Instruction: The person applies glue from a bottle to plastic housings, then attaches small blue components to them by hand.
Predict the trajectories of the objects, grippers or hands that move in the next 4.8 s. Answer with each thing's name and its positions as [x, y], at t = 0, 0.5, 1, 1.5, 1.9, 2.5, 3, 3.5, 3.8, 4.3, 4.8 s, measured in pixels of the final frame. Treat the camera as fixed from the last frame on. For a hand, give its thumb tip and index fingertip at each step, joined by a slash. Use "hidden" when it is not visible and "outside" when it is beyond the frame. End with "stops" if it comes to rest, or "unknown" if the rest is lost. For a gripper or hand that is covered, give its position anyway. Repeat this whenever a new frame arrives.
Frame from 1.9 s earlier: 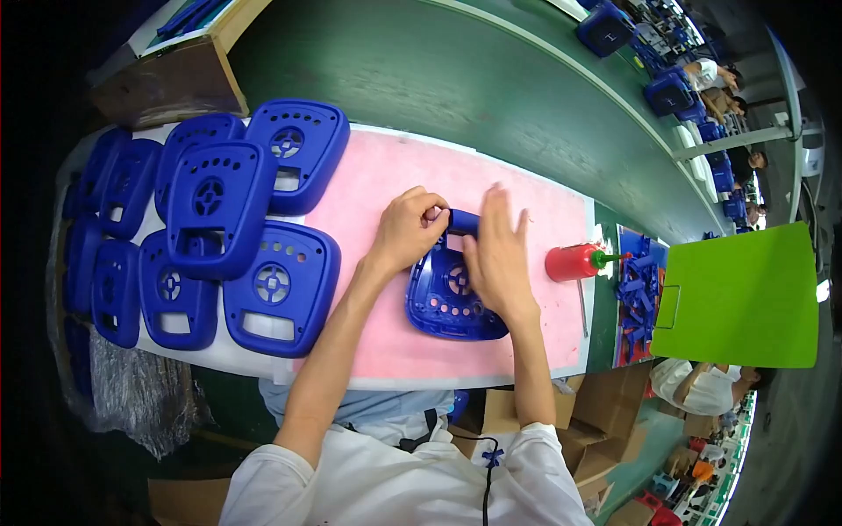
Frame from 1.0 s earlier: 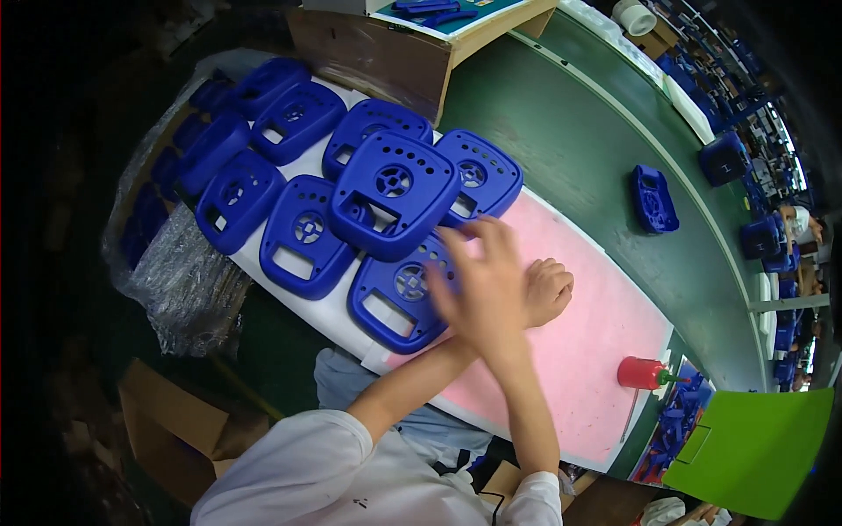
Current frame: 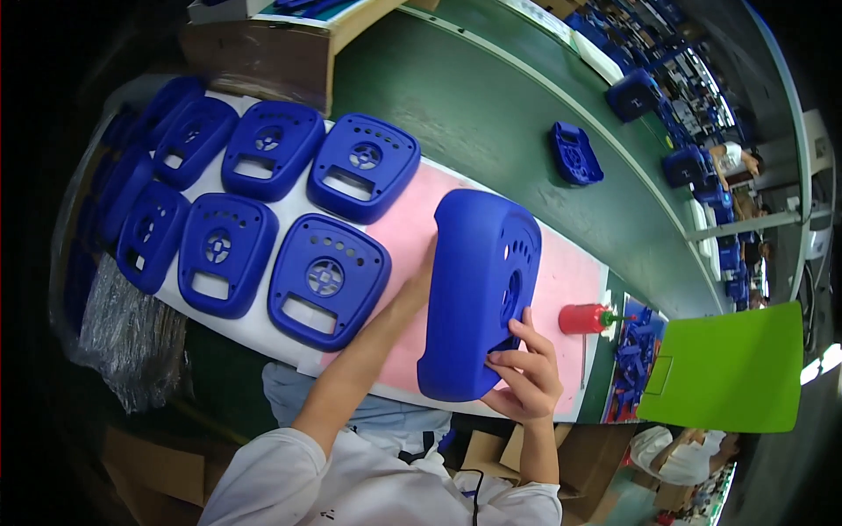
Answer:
blue plastic housing: [482, 292] [471, 319] [446, 334] [486, 339] [468, 306] [471, 307] [479, 300] stops
red glue bottle with green nozzle: [583, 320] [583, 320] [583, 320] [583, 320] [583, 320] [583, 310] [572, 280] [563, 275] stops
left hand: [470, 251]/[470, 255] [467, 234]/[473, 241] [458, 226]/[466, 234] [449, 207]/[484, 224] [469, 241]/[479, 230] [466, 246]/[483, 239] [472, 243]/[488, 223] [476, 245]/[493, 232] stops
right hand: [470, 382]/[488, 360] [491, 391]/[486, 373] [493, 419]/[491, 401] [551, 307]/[528, 301] [559, 286]/[547, 282] [594, 323]/[585, 291] [588, 289]/[574, 266] [569, 272]/[567, 260] stops

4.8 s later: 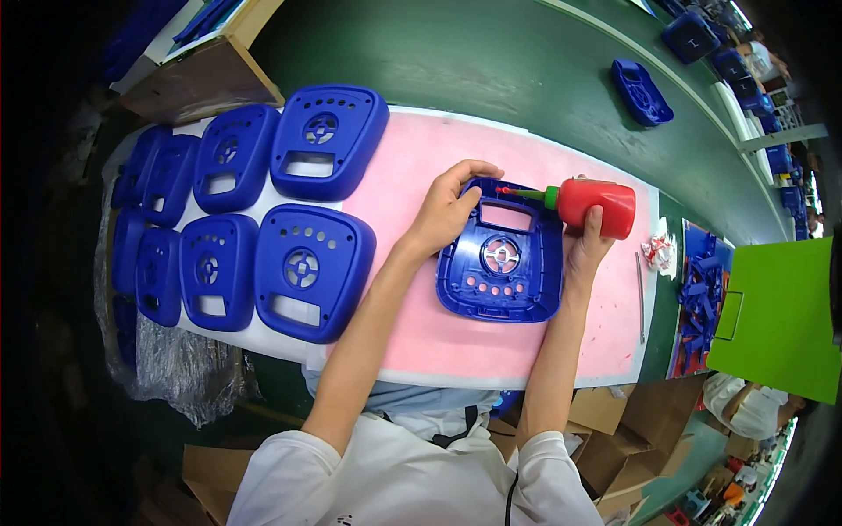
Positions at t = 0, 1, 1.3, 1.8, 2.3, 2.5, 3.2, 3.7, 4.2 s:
red glue bottle with green nozzle: [593, 208] [611, 215] [619, 219] [607, 217] [599, 214] [608, 215] [638, 236] stops
right hand: [593, 203]/[603, 185] [607, 212]/[614, 189] [620, 217]/[632, 198] [603, 213]/[620, 194] [589, 211]/[615, 195] [602, 210]/[618, 195] [646, 243]/[632, 212] [690, 292]/[682, 280] [679, 271]/[688, 272]

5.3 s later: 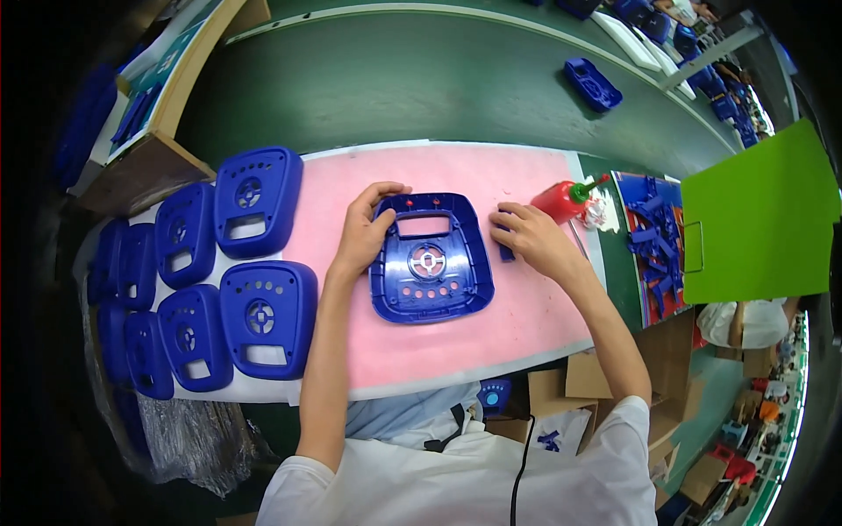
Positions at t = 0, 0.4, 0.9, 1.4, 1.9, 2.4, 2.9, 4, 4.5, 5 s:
blue plastic housing: [429, 258] [432, 257] [444, 248] [454, 262] [443, 267] [459, 253] [462, 94] [488, 71] stops
blue plastic housing: [266, 318] [266, 318] [266, 318] [266, 318] [266, 318] [266, 318] [266, 318] [318, 241] [378, 222] [359, 260]
small blue plastic component: [505, 247] [488, 235] [418, 199] [415, 206] [409, 209] [409, 205] hidden hidden hidden hidden
left hand: [392, 213]/[401, 188] [389, 213]/[400, 189] [394, 209]/[406, 187] [395, 210]/[407, 192] [391, 213]/[407, 196] [401, 207]/[410, 190] [378, 186]/[382, 173] [356, 195]/[375, 180] [326, 191]/[354, 175] [329, 205]/[341, 184]
right hand: [514, 239]/[498, 228] [510, 231]/[497, 220] [450, 213]/[436, 187] [444, 215]/[431, 193] [441, 223]/[425, 197] [433, 213]/[423, 195] [432, 139]/[443, 137] [376, 345]/[358, 304] [392, 276]/[389, 261] [407, 244]/[409, 233]

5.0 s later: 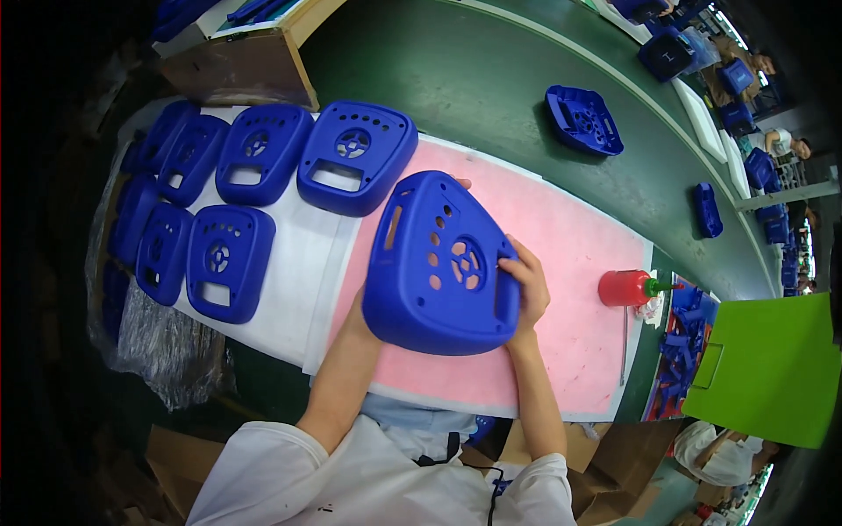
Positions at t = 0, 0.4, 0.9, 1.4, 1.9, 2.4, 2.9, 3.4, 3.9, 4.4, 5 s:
blue plastic housing: [445, 263] [558, 300] [571, 264] [493, 228] [519, 221] [491, 252] [494, 254] [490, 211] [481, 254] [490, 261] [487, 253]
red glue bottle with green nozzle: [625, 288] [625, 288] [625, 288] [625, 288] [625, 288] [625, 288] [625, 288] [625, 288] [625, 288] [624, 278] [598, 225]
left hand: [443, 200]/[459, 184] [490, 257]/[504, 219] [475, 216]/[498, 206] [442, 172]/[468, 159] [481, 225]/[476, 174] [461, 198]/[474, 165] [442, 193]/[472, 169] [413, 172]/[436, 166] [466, 194]/[465, 187] [470, 206]/[465, 201] [468, 193]/[469, 186]
right hand: [492, 268]/[501, 260] [559, 265]/[558, 251] [547, 284]/[526, 252] [594, 275]/[532, 238] [553, 319]/[543, 226] [521, 263]/[545, 256] [527, 259]/[553, 252] [519, 246]/[529, 227] [616, 282]/[561, 273] [637, 290]/[611, 256] [624, 239]/[607, 205]

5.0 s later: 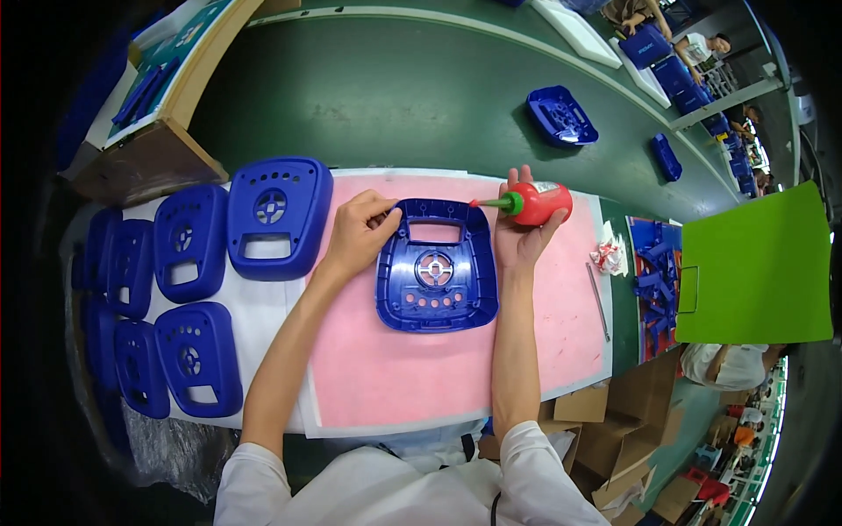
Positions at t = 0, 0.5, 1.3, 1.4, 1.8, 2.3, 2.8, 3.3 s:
red glue bottle with green nozzle: [538, 204] [515, 203] [515, 199] [515, 200] [514, 201] [512, 202] [510, 205] [530, 206]
right hand: [568, 211]/[542, 177] [530, 202]/[524, 179] [529, 195]/[522, 178] [529, 195]/[523, 178] [528, 196]/[522, 178] [524, 196]/[519, 179] [515, 205]/[520, 180] [543, 210]/[533, 180]

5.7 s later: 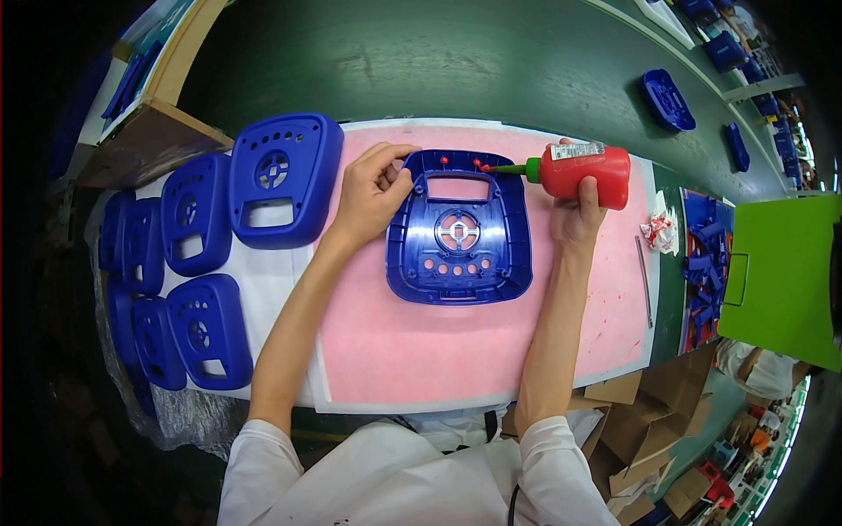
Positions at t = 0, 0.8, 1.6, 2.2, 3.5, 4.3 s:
blue plastic housing: [458, 229] [461, 230] [447, 222] [464, 227] [437, 231] [438, 227]
red glue bottle with green nozzle: [583, 174] [632, 202] stops
small blue plastic component: hidden hidden [693, 266] [703, 249] [417, 157] [418, 157]
left hand: [407, 175]/[417, 153] [404, 174]/[416, 152] [392, 165]/[404, 146] [411, 173]/[420, 151] [388, 163]/[396, 143] [395, 159]/[405, 143]
right hand: [588, 176]/[593, 145] [659, 216]/[642, 179] [699, 259]/[699, 272] [696, 262]/[703, 258] [445, 162]/[450, 157] [435, 178]/[447, 161]

